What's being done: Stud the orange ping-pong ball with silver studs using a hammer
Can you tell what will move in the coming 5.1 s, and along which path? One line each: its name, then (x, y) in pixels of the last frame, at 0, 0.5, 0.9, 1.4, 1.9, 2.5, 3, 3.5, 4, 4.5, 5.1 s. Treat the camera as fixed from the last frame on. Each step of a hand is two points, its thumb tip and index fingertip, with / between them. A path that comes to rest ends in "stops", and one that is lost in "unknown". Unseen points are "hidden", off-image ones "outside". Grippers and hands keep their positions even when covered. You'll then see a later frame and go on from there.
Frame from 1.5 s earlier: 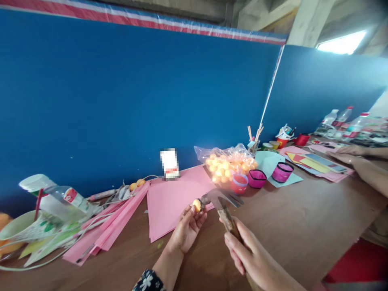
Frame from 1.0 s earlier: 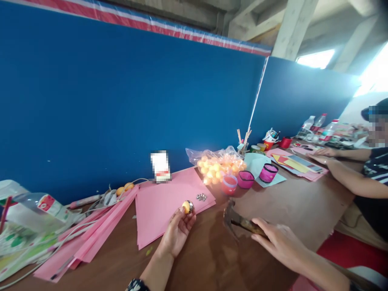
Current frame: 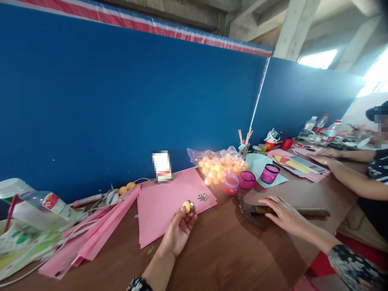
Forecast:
left hand: (185, 208)/(189, 206) (185, 209)/(186, 205) (185, 207)/(185, 204) (183, 207)/(183, 200) (182, 207)/(183, 204) (183, 207)/(181, 198) (184, 207)/(182, 202) stops
right hand: (267, 212)/(258, 203) (204, 199)/(202, 197) (201, 197)/(196, 195) (200, 196)/(196, 197) (197, 201)/(194, 201) stops

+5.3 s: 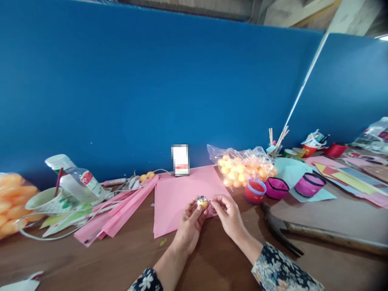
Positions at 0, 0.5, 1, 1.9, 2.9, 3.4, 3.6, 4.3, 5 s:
right hand: (213, 201)/(212, 202) (209, 204)/(208, 206) (208, 205)/(207, 207) (209, 203)/(209, 205) (209, 204)/(209, 208) stops

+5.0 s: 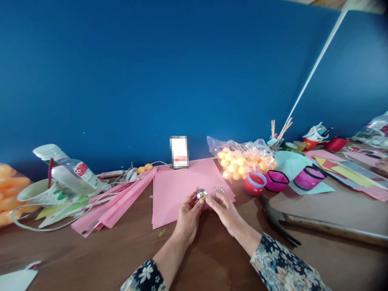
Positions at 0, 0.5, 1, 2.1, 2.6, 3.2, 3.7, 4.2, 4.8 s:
left hand: (202, 199)/(198, 186) (203, 200)/(199, 188) (203, 200)/(198, 189) (204, 201)/(201, 189) (202, 199)/(201, 190) (202, 198)/(206, 191) (201, 200)/(202, 189) stops
right hand: (207, 198)/(206, 201) (207, 198)/(207, 202) (207, 199)/(206, 203) (209, 197)/(208, 194) (207, 199)/(207, 197) (206, 201)/(205, 191) stops

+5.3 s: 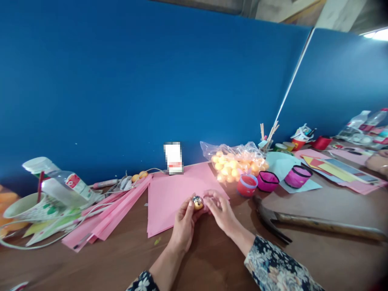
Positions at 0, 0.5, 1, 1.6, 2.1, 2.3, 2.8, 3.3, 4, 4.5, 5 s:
left hand: (192, 201)/(195, 193) (189, 201)/(195, 199) stops
right hand: (207, 198)/(204, 195) (225, 193)/(217, 186) (214, 194)/(208, 194) (223, 191)/(218, 188) (214, 192)/(209, 188) (220, 190)/(214, 186) (223, 195)/(219, 192) (222, 195)/(219, 194) (222, 194)/(219, 195) (222, 192)/(219, 190) (221, 192)/(219, 191)

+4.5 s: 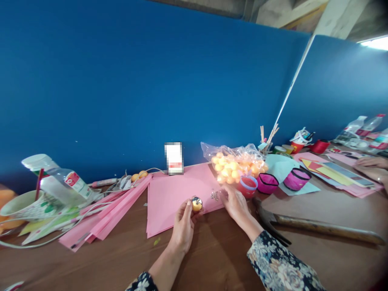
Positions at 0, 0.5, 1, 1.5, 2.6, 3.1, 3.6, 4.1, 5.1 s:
right hand: (222, 193)/(219, 191) (221, 193)/(219, 192) (223, 192)/(219, 188) (221, 192)/(219, 192) (211, 198)/(208, 197) (203, 202)/(203, 203) (201, 204)/(202, 205) stops

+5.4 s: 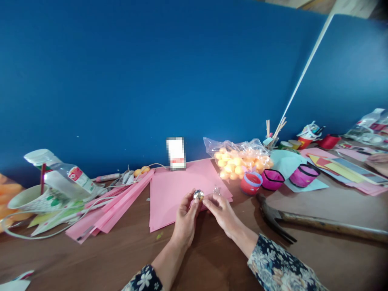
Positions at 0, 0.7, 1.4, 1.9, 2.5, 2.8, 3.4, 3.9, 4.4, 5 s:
left hand: (197, 199)/(195, 190) (197, 200)/(195, 190) (198, 199)/(195, 191) (198, 199)/(195, 191) (198, 200)/(196, 191) (199, 200)/(196, 191) (196, 199)/(197, 192) (198, 199)/(200, 191) (198, 199)/(204, 193) (196, 198)/(204, 194)
right hand: (204, 199)/(202, 203) (204, 199)/(203, 203) (203, 200)/(203, 203) (204, 200)/(203, 201) (204, 201)/(202, 201) (204, 200)/(202, 201) (203, 202)/(204, 203) (203, 203)/(204, 200) (203, 204)/(201, 192) (203, 205)/(201, 194)

